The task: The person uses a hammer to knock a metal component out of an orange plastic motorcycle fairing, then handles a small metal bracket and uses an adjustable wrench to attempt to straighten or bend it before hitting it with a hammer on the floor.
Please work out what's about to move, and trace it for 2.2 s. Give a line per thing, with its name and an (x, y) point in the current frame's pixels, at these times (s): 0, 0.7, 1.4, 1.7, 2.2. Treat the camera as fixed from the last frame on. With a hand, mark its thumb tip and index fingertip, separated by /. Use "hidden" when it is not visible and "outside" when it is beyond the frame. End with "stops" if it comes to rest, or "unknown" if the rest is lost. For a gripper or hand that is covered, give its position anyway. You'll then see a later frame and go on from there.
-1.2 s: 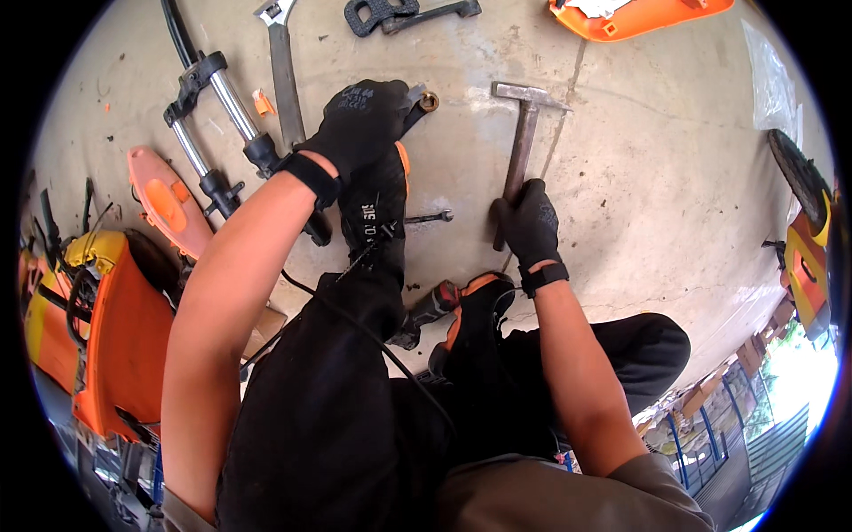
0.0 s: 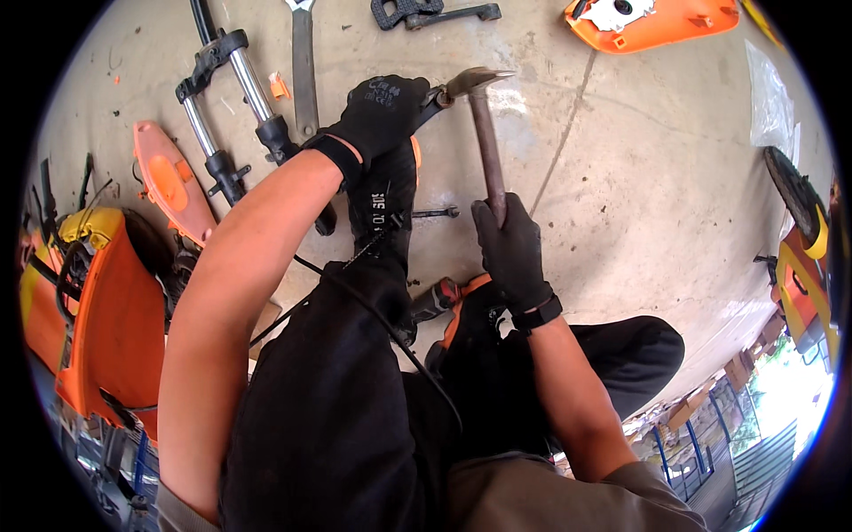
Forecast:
hammer with brown handle: (485, 130) (485, 130) (472, 133) (498, 135) (511, 131)
right hand: (478, 206)/(486, 217) (483, 203)/(496, 213) (472, 207)/(483, 214) (480, 207)/(491, 217) (490, 217)/(503, 223)

